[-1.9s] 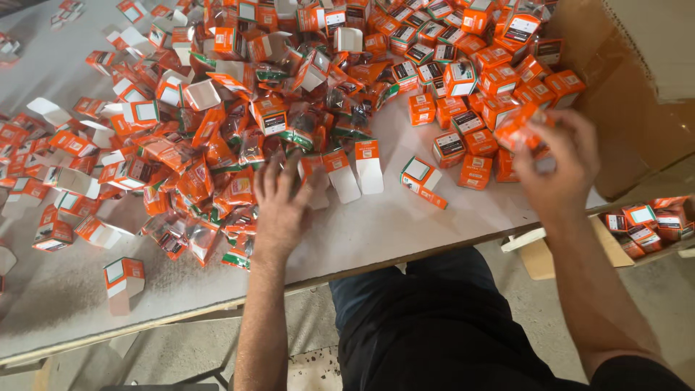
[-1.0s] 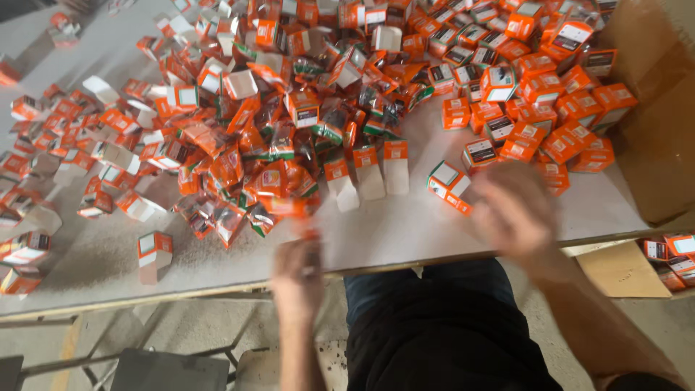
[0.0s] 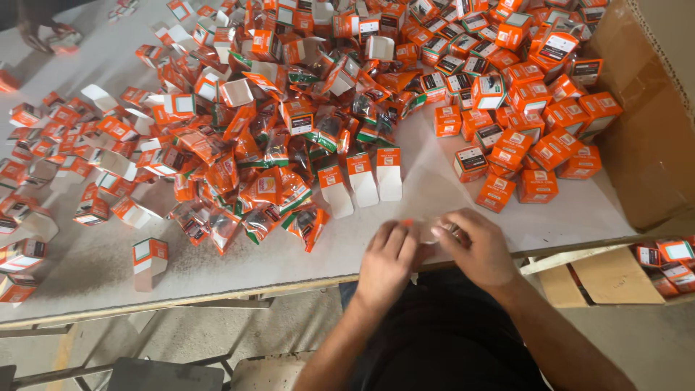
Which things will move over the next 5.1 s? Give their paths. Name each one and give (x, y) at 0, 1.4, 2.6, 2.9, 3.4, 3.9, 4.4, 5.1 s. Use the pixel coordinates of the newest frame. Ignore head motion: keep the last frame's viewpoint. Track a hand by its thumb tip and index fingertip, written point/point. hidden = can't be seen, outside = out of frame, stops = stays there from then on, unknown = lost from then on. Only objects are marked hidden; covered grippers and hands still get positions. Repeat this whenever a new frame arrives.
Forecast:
orange and green plastic packet: (456, 231) (444, 223) (420, 239) (423, 224) (410, 230) (418, 228) hidden hidden
left hand: (426, 254)/(417, 226) (424, 263)/(407, 242) (425, 253)/(416, 217) (421, 253)/(413, 223) (412, 253)/(402, 237) (412, 251)/(414, 233) (416, 256)/(412, 237) (420, 257)/(397, 236)
right hand: (441, 228)/(442, 214) (431, 231)/(437, 207) (425, 236)/(428, 227) (420, 242)/(418, 226) (418, 236)/(407, 228) (425, 235)/(427, 213) (424, 238)/(416, 220) (425, 250)/(416, 234)

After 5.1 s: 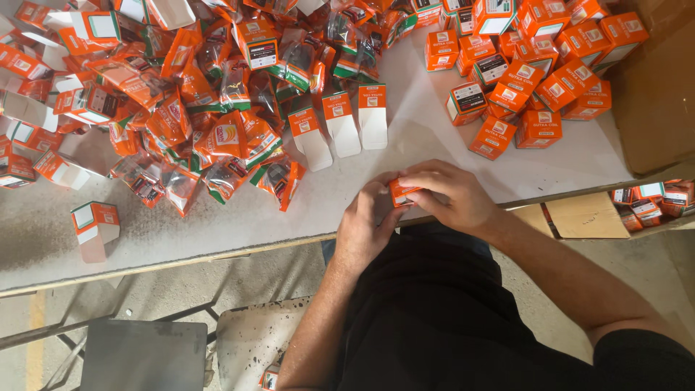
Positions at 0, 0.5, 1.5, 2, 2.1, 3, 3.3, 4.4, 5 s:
small orange carton: (403, 192) (403, 188) (578, 78) stops
small orange carton: (308, 135) (308, 135) (308, 135) (393, 177) (399, 183) (396, 180) stops
orange and green plastic packet: (279, 179) (279, 179) (388, 188) (440, 192) (423, 192) (434, 179) (450, 189) (403, 184) (400, 182)
left hand: (405, 207)/(381, 186) (399, 215)/(400, 205) (417, 203)/(425, 189) (398, 196)/(381, 162) (413, 210)/(396, 174) (401, 198)/(386, 166) (405, 198)/(389, 164) (406, 203)/(373, 175) (388, 204)/(373, 182)
right hand: (411, 200)/(402, 182) (413, 212)/(400, 192) (419, 215)/(418, 192) (414, 200)/(430, 187) (408, 196)/(420, 167) (420, 212)/(434, 164) (435, 214)/(443, 172) (409, 200)/(405, 170) (405, 201)/(399, 169)

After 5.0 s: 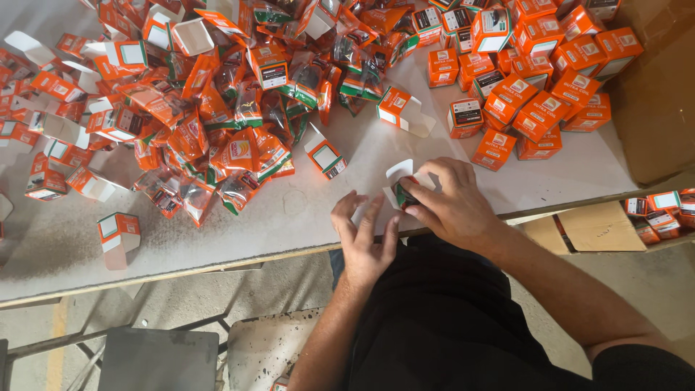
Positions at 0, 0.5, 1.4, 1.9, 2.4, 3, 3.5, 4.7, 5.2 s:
small orange carton: (403, 189) (406, 186) (416, 202) (413, 201) (509, 198) (592, 131) stops
small orange carton: (326, 156) (326, 156) (326, 156) (326, 156) (326, 156) (326, 156) (307, 152) (398, 189) (403, 186)
orange and green plastic packet: (238, 190) (238, 190) (238, 190) (238, 190) (238, 190) (282, 178) (426, 200) (437, 196) (448, 183)
left hand: (394, 216)/(378, 194) (401, 216)/(411, 193) (409, 220)/(398, 194) (411, 222)/(409, 207) (325, 211)/(312, 191) (288, 184)/(284, 182) (329, 160)/(298, 136) (397, 223)/(384, 202) (406, 208)/(391, 173)
right hand: (411, 212)/(404, 182) (419, 211)/(414, 185) (414, 218)/(410, 193) (418, 217)/(411, 203) (501, 212)/(512, 199) (484, 223)/(499, 192) (428, 195)/(419, 183) (422, 190)/(415, 174) (448, 195)/(466, 157)

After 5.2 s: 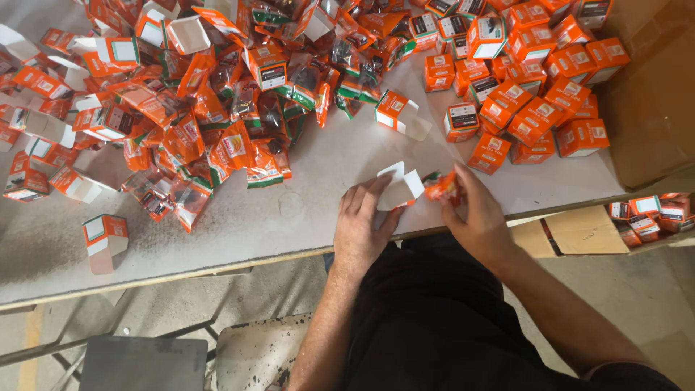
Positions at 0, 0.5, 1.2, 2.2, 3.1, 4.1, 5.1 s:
small orange carton: (399, 190) (394, 189) (395, 189) (397, 191) (396, 201) (571, 145) (571, 145)
orange and green plastic packet: (442, 187) (398, 192) (396, 197) (400, 195) hidden hidden hidden
orange and green plastic packet: (236, 146) (236, 146) (236, 146) (236, 146) (236, 146) (242, 176) (451, 211)
left hand: (401, 211)/(387, 177) (399, 214)/(389, 178) (400, 211)/(391, 175) (399, 217)/(399, 197) (398, 218)/(384, 197) (295, 177)/(292, 166) (389, 127)/(421, 94)
right hand: (442, 199)/(460, 162) (406, 201)/(400, 186) (404, 203)/(401, 184) (413, 208)/(405, 192) (402, 216)/(396, 204) (468, 207)/(470, 195) (448, 185)/(436, 173)

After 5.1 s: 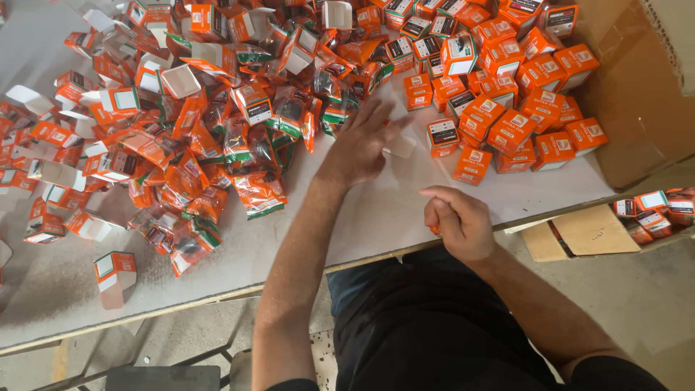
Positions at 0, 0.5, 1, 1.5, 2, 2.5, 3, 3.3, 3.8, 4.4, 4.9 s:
small orange carton: (389, 135) (376, 215) (380, 216) (375, 212) (379, 213) (380, 215) (378, 217) (381, 213) (382, 223) (387, 228) (467, 217)
orange and green plastic packet: (437, 226) (403, 214) (412, 206) (375, 221) (379, 223) (380, 224) (379, 221) (379, 216) hidden hidden hidden
left hand: (376, 146)/(402, 113) (379, 225)/(360, 214) (396, 235)/(369, 198) (391, 235)/(365, 201) (397, 233)/(376, 205) (400, 231)/(381, 204) (387, 240)/(378, 221) (389, 233)/(381, 217) (392, 241)/(377, 227) (396, 245)/(377, 223) (296, 206)/(272, 181)
right hand: (438, 198)/(426, 187) (385, 210)/(390, 203) (407, 234)/(414, 197) (387, 235)/(375, 205) (392, 224)/(386, 205) (406, 221)/(393, 210) (401, 226)/(386, 212) (408, 223)/(402, 200) (400, 230)/(392, 211) (397, 239)/(388, 225) (461, 231)/(463, 217)

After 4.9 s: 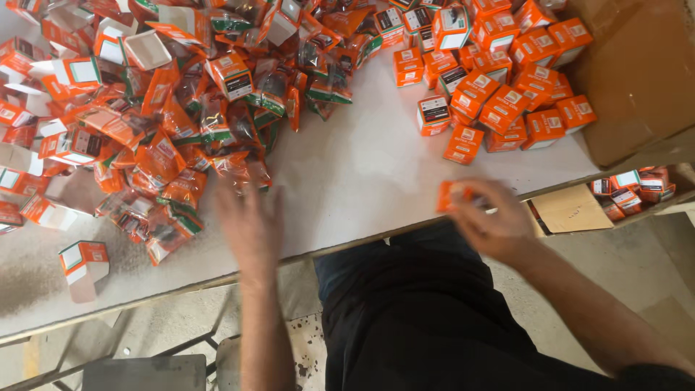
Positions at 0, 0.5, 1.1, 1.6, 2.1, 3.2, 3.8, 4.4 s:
small orange carton: (456, 198) (486, 150) stops
small orange carton: (231, 76) (231, 76) (232, 64) (365, 188) (378, 188) (372, 188) (374, 189) (373, 181)
orange and green plastic packet: (239, 174) (333, 170) (379, 170) (389, 196) (416, 180) (377, 197) (373, 190) (377, 183)
left hand: (280, 189)/(253, 162) (326, 187)/(327, 165) (262, 83)/(232, 75) (386, 220)/(351, 181) (381, 208)/(365, 179) (378, 216)/(371, 184) (384, 212)/(360, 190) (376, 209)/(372, 191)
right hand: (448, 212)/(451, 198) (392, 228)/(391, 183) (376, 179)/(372, 155) (369, 198)/(383, 184) (402, 170)/(397, 160) (388, 192)/(387, 189) (381, 198)/(378, 191) (388, 169)/(381, 163)

